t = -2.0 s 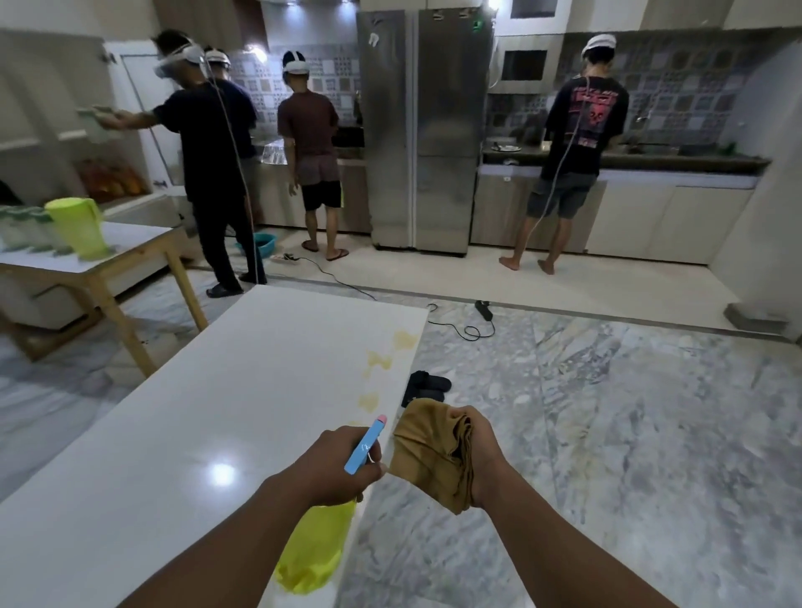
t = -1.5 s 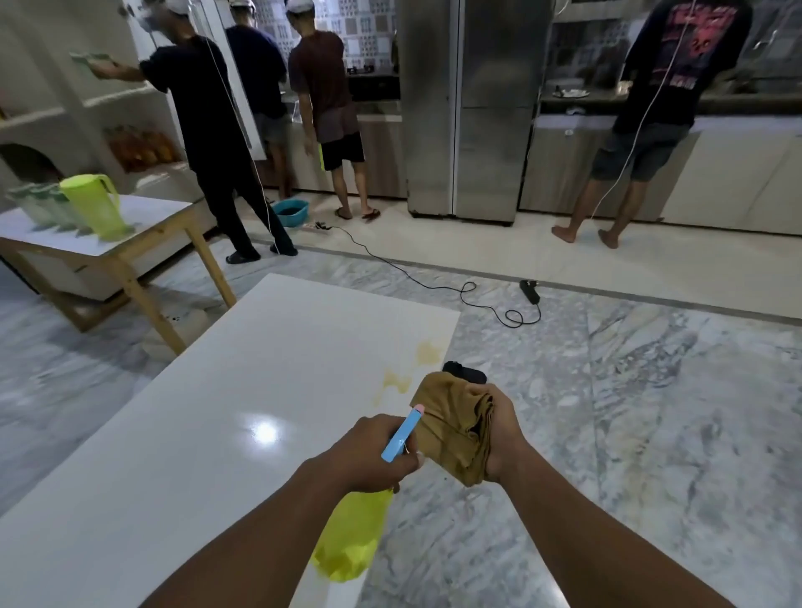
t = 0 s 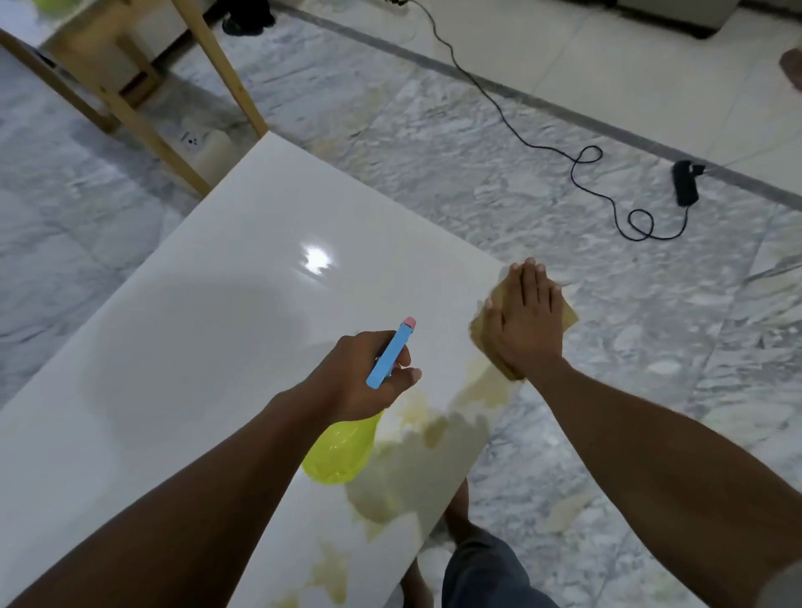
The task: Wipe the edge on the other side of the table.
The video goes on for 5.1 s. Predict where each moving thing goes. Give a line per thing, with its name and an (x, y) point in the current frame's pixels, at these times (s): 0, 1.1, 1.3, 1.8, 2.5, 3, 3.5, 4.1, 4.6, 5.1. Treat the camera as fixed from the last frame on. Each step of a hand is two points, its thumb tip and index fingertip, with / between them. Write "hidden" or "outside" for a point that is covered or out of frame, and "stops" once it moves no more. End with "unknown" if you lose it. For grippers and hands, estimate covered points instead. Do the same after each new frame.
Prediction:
yellow spray bottle with blue trigger: (355, 422) outside outside outside outside outside outside (249, 604) outside outside
brown cloth: (520, 323) (472, 406) (473, 399) (461, 415) (377, 578) (394, 576) (433, 469) (431, 359) (416, 391) (364, 523)
left hand: (415, 370)/(398, 367) (279, 587)/(264, 580) outside/(268, 603) (311, 551)/(299, 542) outside outside (367, 563)/(338, 579) (318, 523)/(304, 524) (274, 567)/(262, 566) outside
right hand: (494, 303)/(519, 270) (443, 389)/(469, 353) (433, 382)/(469, 346) (434, 405)/(457, 368) (364, 564)/(361, 524) (409, 545)/(404, 546) (453, 425)/(408, 419) (416, 367)/(414, 333) (403, 405)/(394, 365) (348, 538)/(338, 487)

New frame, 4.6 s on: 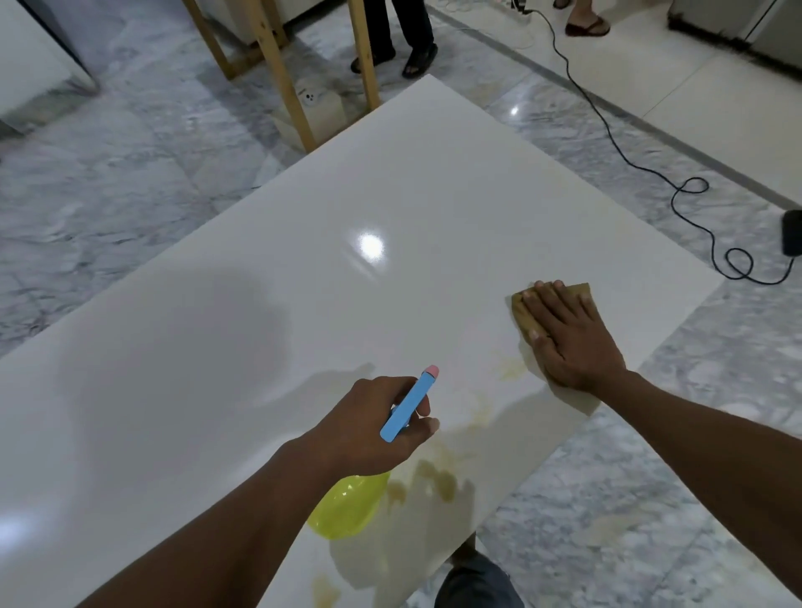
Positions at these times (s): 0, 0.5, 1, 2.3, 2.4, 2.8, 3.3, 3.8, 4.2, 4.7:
yellow spray bottle with blue trigger: (363, 478) outside outside outside outside outside outside outside outside outside
brown cloth: (554, 321) (485, 427) (436, 460) outside outside outside outside outside outside outside
left hand: (434, 418)/(420, 416) (306, 591)/(289, 590) outside outside outside outside outside outside outside outside
right hand: (539, 331)/(532, 294) (468, 437)/(462, 391) (414, 479)/(413, 427) outside/(244, 602) outside/(246, 597) outside/(222, 607) outside outside outside outside

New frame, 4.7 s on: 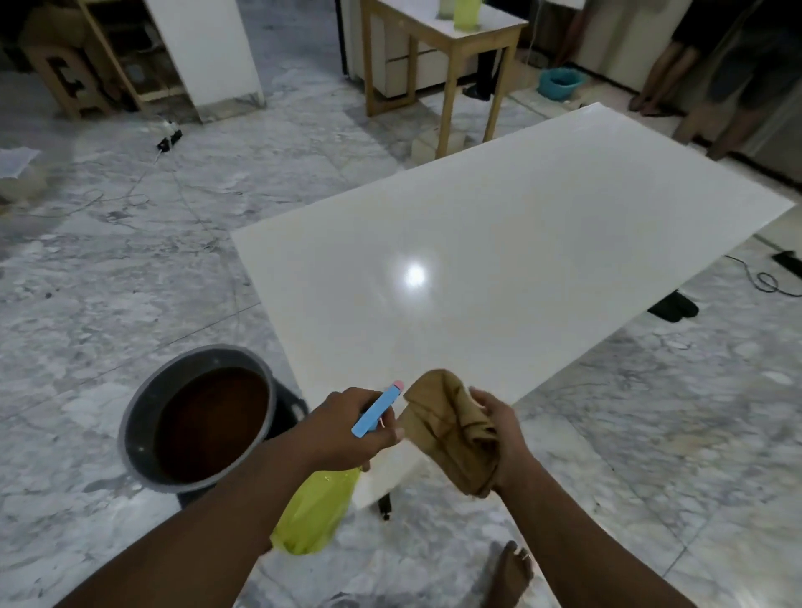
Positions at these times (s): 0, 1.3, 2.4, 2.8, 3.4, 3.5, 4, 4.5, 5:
yellow spray bottle with blue trigger: (327, 484) (748, 216) (743, 191) (724, 209) (627, 289) (612, 301) (505, 425) (261, 576) outside
brown cloth: (451, 429) outside (786, 197) (768, 213) (668, 281) (653, 291) (562, 353) (446, 432) (272, 529)
left hand: (402, 429)/(385, 432) outside/(795, 204) (764, 188)/(754, 188) (749, 205)/(738, 204) (666, 274)/(653, 273) (652, 285)/(639, 284) (544, 383)/(534, 381) (339, 512)/(324, 511) (115, 588)/(105, 589)
right hand: (468, 393)/(435, 402) outside/(799, 190) (780, 195)/(786, 198) (756, 212)/(768, 214) (652, 280)/(669, 280) (637, 291)/(655, 291) (544, 356)/(567, 350) (419, 435)/(453, 428) (262, 548)/(266, 532)

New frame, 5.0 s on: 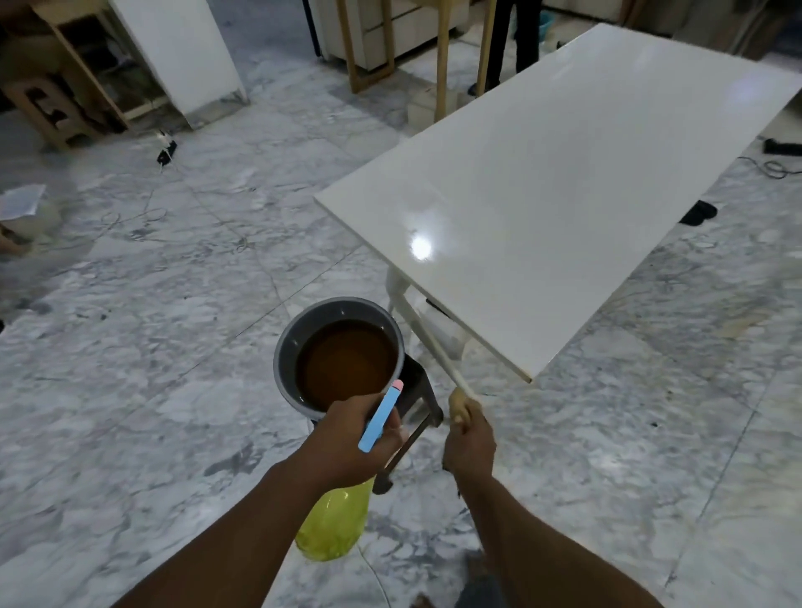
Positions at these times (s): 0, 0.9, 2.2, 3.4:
yellow spray bottle with blue trigger: (343, 495) (160, 317) (217, 97) (385, 108)
brown cloth: (461, 406) (297, 270) (291, 120) (381, 172)
left hand: (403, 427)/(395, 429) (219, 276)/(213, 275) (252, 84)/(256, 87) (394, 108)/(416, 113)
right hand: (460, 420)/(455, 411) (305, 243)/(288, 258) (298, 105)/(302, 116) (393, 162)/(394, 173)

